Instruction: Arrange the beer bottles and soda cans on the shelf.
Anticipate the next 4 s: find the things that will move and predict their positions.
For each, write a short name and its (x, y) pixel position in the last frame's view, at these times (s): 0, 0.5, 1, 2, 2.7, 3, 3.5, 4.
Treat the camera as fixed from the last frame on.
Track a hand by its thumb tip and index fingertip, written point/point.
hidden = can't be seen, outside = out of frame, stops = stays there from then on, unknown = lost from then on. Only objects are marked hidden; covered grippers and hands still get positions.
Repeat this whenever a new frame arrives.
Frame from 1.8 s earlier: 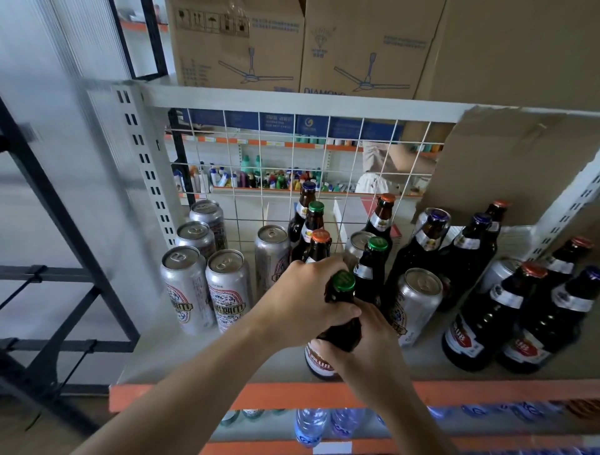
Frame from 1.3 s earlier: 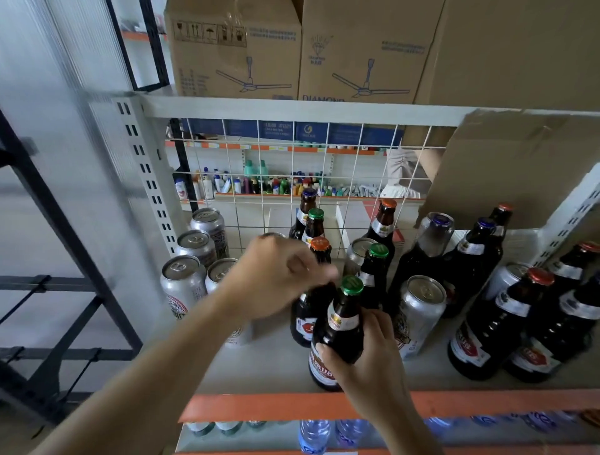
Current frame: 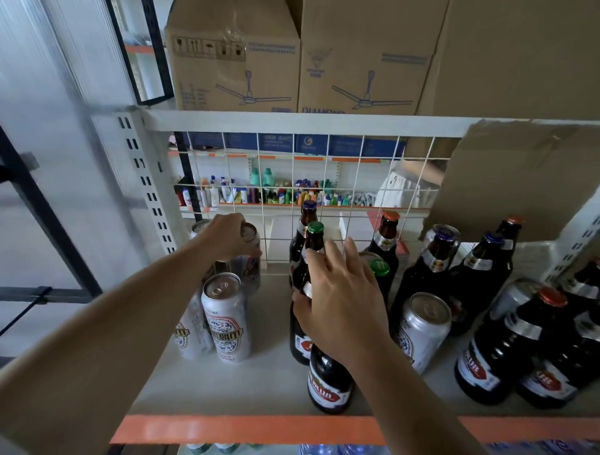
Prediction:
silver drink can: (246, 260) (245, 256) (244, 256) (245, 255) (244, 232) stops
silver drink can: (422, 329) (422, 329) (422, 329) (422, 329) (422, 329) (410, 338) (447, 227) (255, 194)
left hand: (267, 254)/(245, 234) (259, 237)/(245, 237) (257, 240)/(240, 233) (264, 233)/(244, 230) (331, 317)/(320, 321) (350, 346)/(336, 321) (349, 345)/(340, 316) (281, 259)/(249, 183)
right hand: (297, 287)/(308, 244) (295, 286)/(306, 240) (297, 293)/(312, 260) (296, 277)/(307, 250) (413, 311)/(431, 281) (400, 320)/(416, 284) (423, 217)/(460, 167) (233, 197)/(254, 127)

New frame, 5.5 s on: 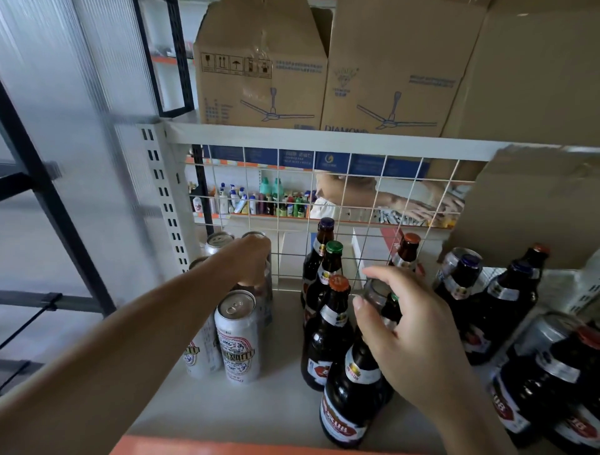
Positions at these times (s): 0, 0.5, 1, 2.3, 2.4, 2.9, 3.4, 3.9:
silver drink can: (258, 291) (257, 286) (252, 267) stops
silver drink can: (200, 352) (200, 352) (200, 352) (194, 327) (196, 326) (196, 324) (206, 319) (207, 317)
silver drink can: (238, 335) (238, 335) (238, 335) (237, 314) (238, 313) (245, 317) (254, 319) (250, 317)
left hand: (260, 282)/(258, 268) (259, 279)/(260, 256) (244, 356)/(245, 309) (209, 352)/(195, 319) (214, 350)/(201, 310) (210, 358)/(203, 308) (211, 365)/(210, 327) (214, 361)/(212, 323)
right hand: (358, 297)/(356, 268) (353, 304)/(351, 276) (334, 306)/(332, 279) (219, 313)/(263, 265) (222, 312)/(259, 269) (220, 321)/(256, 279) (233, 348)/(255, 310) (226, 348)/(251, 305)

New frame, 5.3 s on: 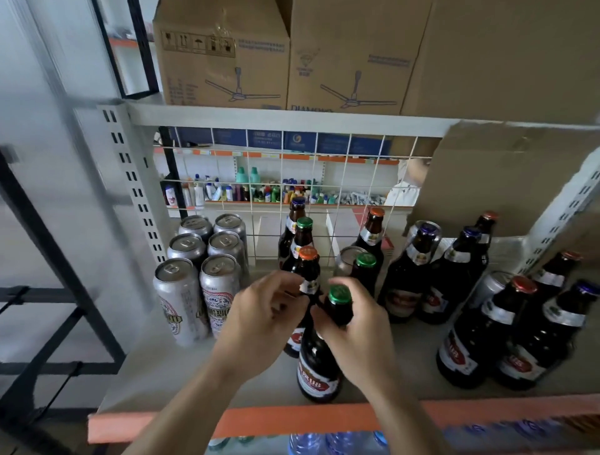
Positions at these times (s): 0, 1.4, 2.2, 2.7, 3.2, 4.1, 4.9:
green-capped brown beer bottle: (324, 347) (406, 306) (405, 306) (424, 269) stops
orange-capped brown beer bottle: (303, 286) (304, 305) (294, 316) (340, 335) (391, 342) (397, 335) (399, 341)
left hand: (304, 302)/(309, 288) (324, 277)/(311, 273) (310, 291)/(297, 300) (372, 328)/(352, 323) (382, 291)/(378, 286) (357, 308)/(341, 280) (373, 255)/(374, 258)
right hand: (312, 308)/(321, 293) (400, 267)/(415, 281) (403, 270)/(418, 263) (308, 377)/(326, 311) (329, 410)/(355, 355) (372, 350)/(406, 317) (372, 356)/(421, 315)

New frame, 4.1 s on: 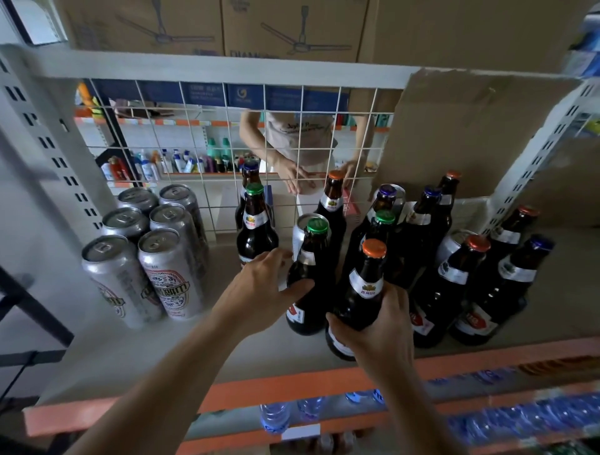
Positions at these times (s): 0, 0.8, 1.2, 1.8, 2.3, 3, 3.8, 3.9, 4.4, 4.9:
orange-capped brown beer bottle: (357, 302) (359, 307) (352, 318) stops
silver drink can: (304, 235) (304, 235) (320, 229) (289, 196) (175, 183) (208, 212) (218, 221) (217, 221) (216, 220) (218, 213)
left hand: (310, 279)/(295, 250) (330, 221)/(331, 225) (319, 222)/(321, 224) (313, 173)/(298, 143) (217, 134)/(196, 97) (231, 196)/(220, 167) (228, 218)/(225, 186) (230, 216)/(225, 185) (221, 203)/(213, 186) (244, 224)/(243, 207)
right hand: (328, 320)/(364, 284) (327, 326)/(378, 281) (359, 247)/(399, 210) (314, 242)/(330, 210) (298, 214)/(312, 185) (280, 205)/(289, 178) (279, 206)/(286, 187) (279, 206)/(286, 188) (272, 212)/(279, 193) (275, 208)/(282, 186)

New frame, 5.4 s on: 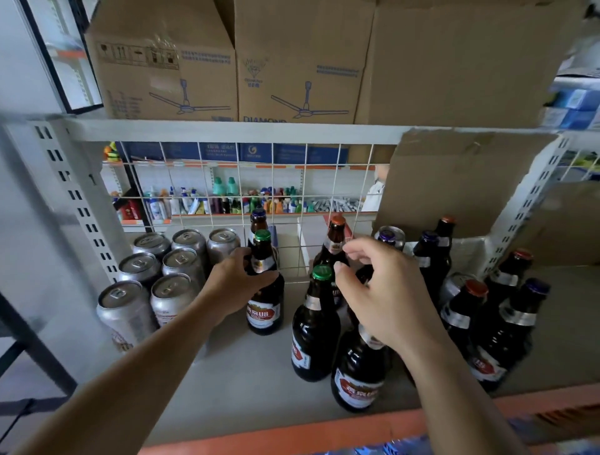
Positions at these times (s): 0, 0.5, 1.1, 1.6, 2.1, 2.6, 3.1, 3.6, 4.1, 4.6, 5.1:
green-capped brown beer bottle: (264, 286) (280, 285) (307, 268) (295, 278) stops
silver drink can: (455, 287) (455, 287) hidden hidden hidden hidden hidden (464, 280) (477, 271) (396, 214) (244, 274)
left hand: (275, 271)/(261, 257) (297, 270)/(279, 270) (317, 269)/(304, 272) (303, 268)/(296, 259) (353, 247)/(348, 225) (415, 270)/(397, 262) (392, 281)/(380, 269) (418, 287)/(397, 275) (417, 285)/(393, 270) (414, 247)/(367, 193) (261, 295)/(239, 283)
right hand: (337, 262)/(339, 246) (380, 273)/(379, 262) (434, 239)/(438, 231) (404, 257)/(433, 264) (401, 266)/(413, 271) (426, 269)/(442, 273) (437, 293)/(457, 287) (442, 288)/(455, 283) (457, 248)/(481, 236) unknown

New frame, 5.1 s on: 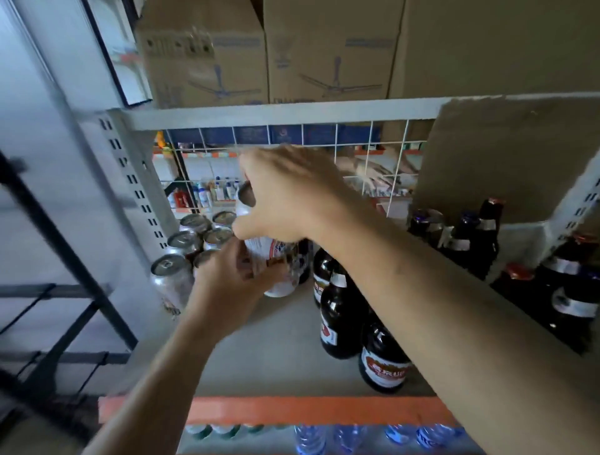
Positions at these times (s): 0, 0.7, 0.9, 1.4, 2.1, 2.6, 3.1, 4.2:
silver drink can: (270, 246) (264, 276) (257, 272) (257, 267) stops
left hand: (287, 268)/(267, 256) (273, 337)/(265, 307) (268, 366)/(255, 354) (275, 374)/(249, 348) (282, 375)/(269, 356) (276, 378)/(259, 365) (305, 317)/(296, 294) (267, 237)/(255, 231)
right hand: (240, 226)/(256, 195) (250, 260)/(262, 243) (245, 256)/(253, 243) (245, 248)/(253, 228) (260, 274)/(267, 257) (319, 267)/(336, 226) (361, 205)/(363, 193) (414, 225)/(427, 220)

